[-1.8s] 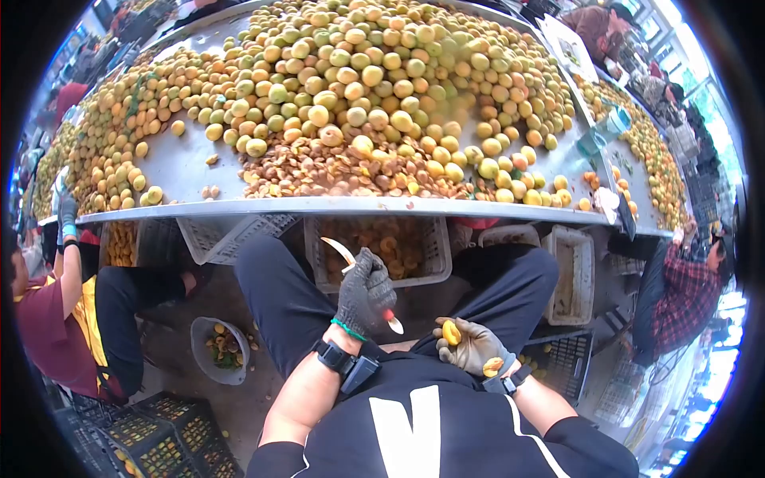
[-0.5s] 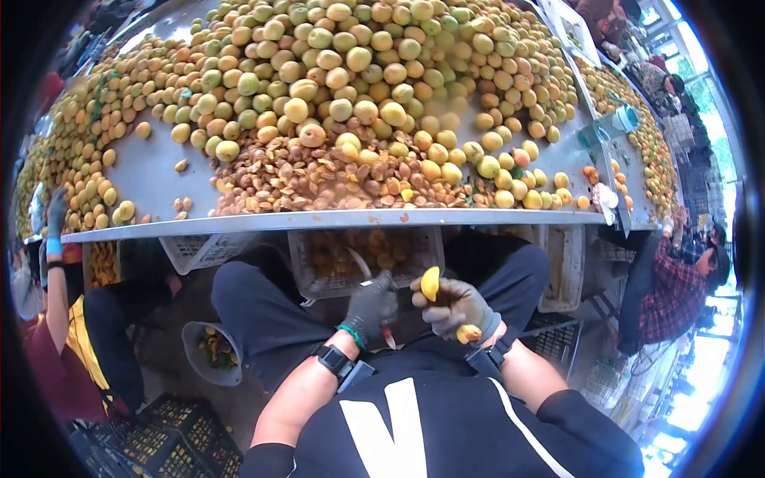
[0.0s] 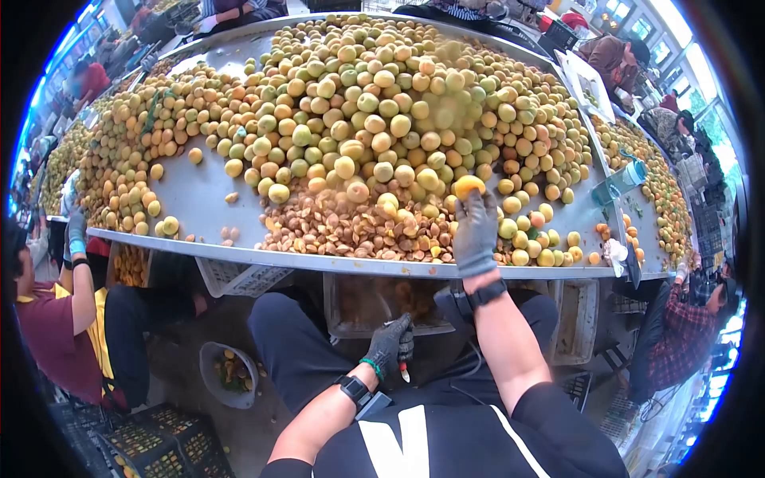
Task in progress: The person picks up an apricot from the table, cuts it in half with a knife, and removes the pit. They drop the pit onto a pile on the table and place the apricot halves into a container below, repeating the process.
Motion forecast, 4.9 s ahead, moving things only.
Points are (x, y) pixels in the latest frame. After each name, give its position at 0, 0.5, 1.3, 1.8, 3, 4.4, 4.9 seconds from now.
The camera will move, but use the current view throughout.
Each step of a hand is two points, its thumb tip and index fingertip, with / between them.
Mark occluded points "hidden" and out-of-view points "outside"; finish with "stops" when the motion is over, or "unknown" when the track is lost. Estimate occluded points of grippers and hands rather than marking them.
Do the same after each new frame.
red-handled curved knife: (402, 353) (403, 354) (405, 349) (404, 350) (417, 328) (455, 337) (469, 383)
yellow-green apricot: (507, 228) (507, 228) (507, 228) (512, 228) hidden (508, 338) (492, 377)
left hand: (407, 315)/(409, 328) (404, 314)/(400, 324) (408, 318)/(404, 325) (410, 317)/(411, 327) (434, 338)/(425, 337) (460, 361)/(460, 355) (463, 402)/(465, 382)
right hand: (473, 193)/(467, 189) (473, 251)/(468, 246) (500, 227)/(500, 213) (518, 215)/(501, 214) (499, 234)/(501, 225) (497, 346)/(496, 328) (476, 394)/(485, 370)

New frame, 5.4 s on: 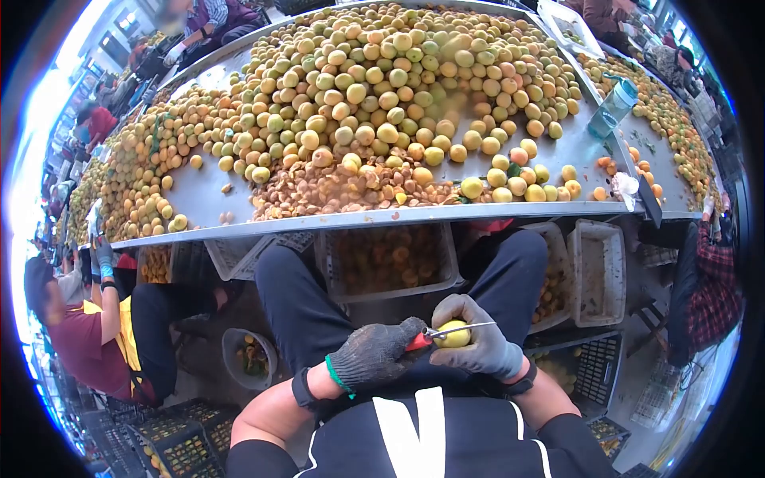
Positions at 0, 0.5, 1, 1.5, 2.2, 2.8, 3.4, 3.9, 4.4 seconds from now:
red-handled curved knife: (430, 336) (433, 326) (445, 299) (429, 318) (437, 321) (457, 301) (458, 298) (467, 296) (438, 289)
yellow-green apricot: (453, 335) (450, 327) (465, 304) (496, 304) (490, 312) (502, 291) (490, 290) (496, 295) (498, 278)
left hand: (418, 356)/(421, 335) (424, 351)/(428, 326) (449, 321)/(441, 282) (439, 331)/(436, 304) (433, 342)/(439, 310) (457, 314)/(453, 294) (457, 311)/(453, 293) (462, 306)/(464, 285) (458, 306)/(453, 289)
right hand: (433, 364)/(439, 326) (427, 343)/(444, 315) (448, 319)/(459, 289) (481, 333)/(492, 285) (473, 339)/(489, 296) (488, 300)/(500, 264) (496, 291)/(490, 263) (484, 306)/(490, 265) (492, 298)/(499, 248)

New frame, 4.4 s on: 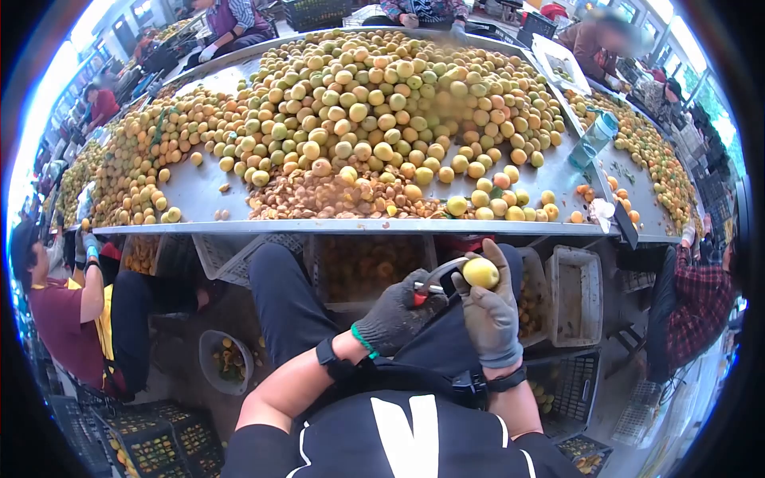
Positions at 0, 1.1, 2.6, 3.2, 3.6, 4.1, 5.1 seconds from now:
red-handled curved knife: (426, 286) (427, 313) (443, 292) (446, 296) (435, 292) (408, 296) (453, 325)
yellow-green apricot: (480, 274) (479, 310) (474, 284) (485, 274) (470, 275) (473, 269) (447, 324)
left hand: (444, 302)/(439, 287) (433, 327)/(434, 305) (441, 304)/(444, 282) (447, 306)/(441, 293) (434, 303)/(427, 292) (418, 313)/(412, 295) (440, 328)/(470, 288)
right hand: (475, 290)/(481, 249) (455, 331)/(473, 293) (476, 290)/(466, 265) (508, 275)/(470, 257) (499, 270)/(471, 265) (495, 260)/(473, 258) (421, 319)/(410, 295)

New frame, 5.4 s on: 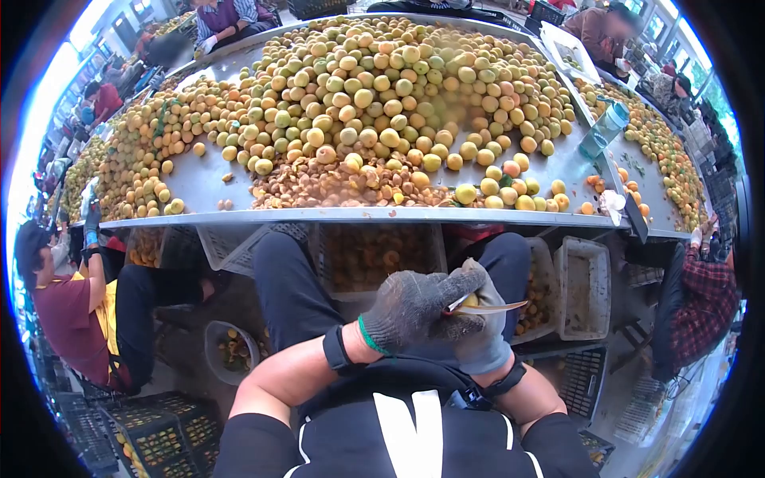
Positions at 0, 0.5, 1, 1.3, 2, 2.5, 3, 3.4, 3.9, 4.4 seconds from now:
red-handled curved knife: (460, 307) (426, 214) (412, 191) (405, 181) (405, 181) (405, 181) (405, 181) (405, 181) (415, 177) (404, 176)
yellow-green apricot: (469, 302) (468, 285) (475, 259) (463, 284) (484, 301) (479, 306) (489, 305) (484, 299) (569, 200) (561, 205)
left hand: (465, 325)/(476, 275) (456, 224)/(437, 187) (455, 204)/(448, 154) (452, 276)/(459, 257) (487, 321)/(485, 276) (468, 310)/(478, 284) (479, 318)/(483, 288) (492, 284)/(479, 278) (408, 185)/(399, 165) (404, 184)/(396, 170)
right hand: (472, 283)/(455, 278) (478, 254)/(468, 264) (488, 232)/(477, 239) (472, 243)/(454, 243) (493, 274)/(487, 273) (491, 262)/(461, 255) (494, 271)/(484, 268) (496, 269)/(481, 270) (570, 195)/(569, 188) (563, 194)/(564, 186)

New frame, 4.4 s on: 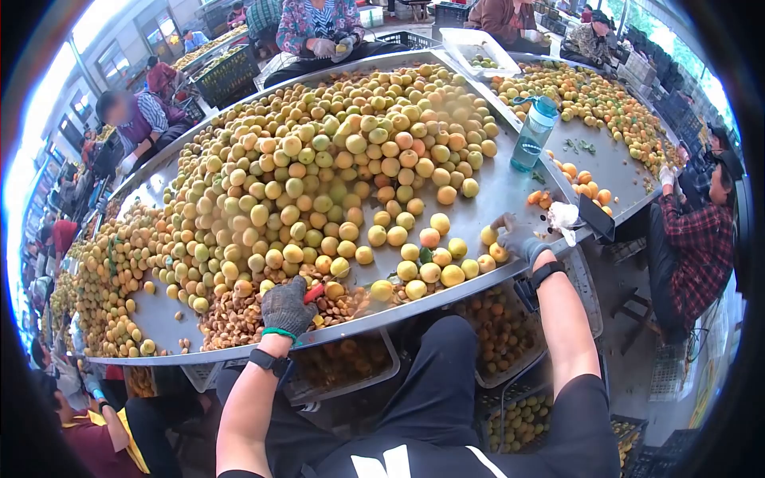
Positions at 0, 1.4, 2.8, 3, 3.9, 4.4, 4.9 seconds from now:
red-handled curved knife: (313, 294) (321, 355) (353, 389) (353, 393) (354, 404) (345, 396) (335, 387)
yellow apricot: (470, 269) (453, 269) (369, 404) (379, 405) (386, 406) (405, 388) (527, 436)
left hand: (314, 304)/(303, 293) (335, 376)/(333, 370) (364, 415)/(353, 396) (363, 417)/(352, 400) (363, 424)/(350, 406) (357, 419)/(346, 404) (347, 402)/(342, 397)
right hand: (498, 239)/(498, 227) (454, 276)/(451, 255) (377, 392)/(365, 385) (374, 409)/(370, 380) (409, 375)/(373, 385) (427, 363)/(398, 367) (540, 399)/(541, 398)

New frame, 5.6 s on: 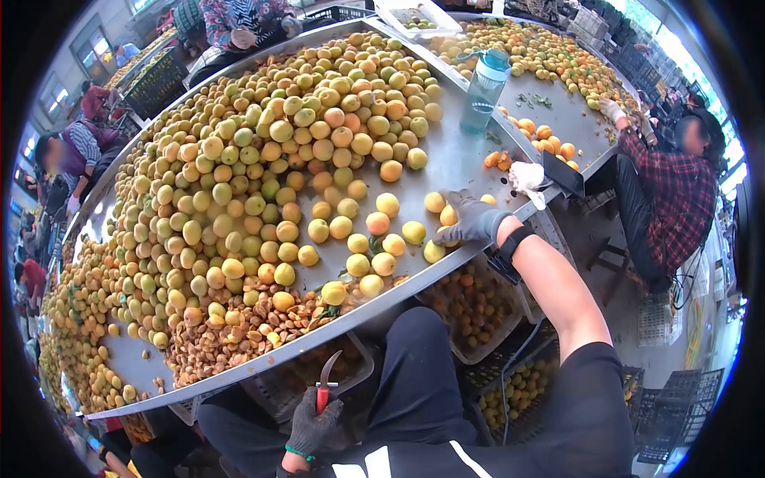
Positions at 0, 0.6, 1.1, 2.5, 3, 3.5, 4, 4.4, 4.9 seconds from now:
red-handled curved knife: (323, 391) (337, 392) (333, 399) (351, 463) (355, 457) (361, 451) (355, 455) (352, 443) (331, 464)
orange-yellow apricot: (451, 215) (464, 202) (529, 402) (365, 474) (366, 471) (366, 475) (369, 462) (358, 460) (372, 443)
left hand: (342, 405)/(329, 399) (351, 409)/(341, 402) (345, 417)/(340, 404) outside/(349, 451) (354, 469)/(341, 455) (363, 467)/(354, 453) (370, 474)/(357, 448) (372, 460)/(369, 434) (353, 477)/(338, 451)
right hand: (439, 239)/(447, 194) (469, 208)/(462, 194) (530, 396)/(518, 390) outside/(341, 477) outside/(348, 466) outside/(347, 470) outside/(357, 456) (344, 469)/(346, 450) (380, 460)/(355, 415)

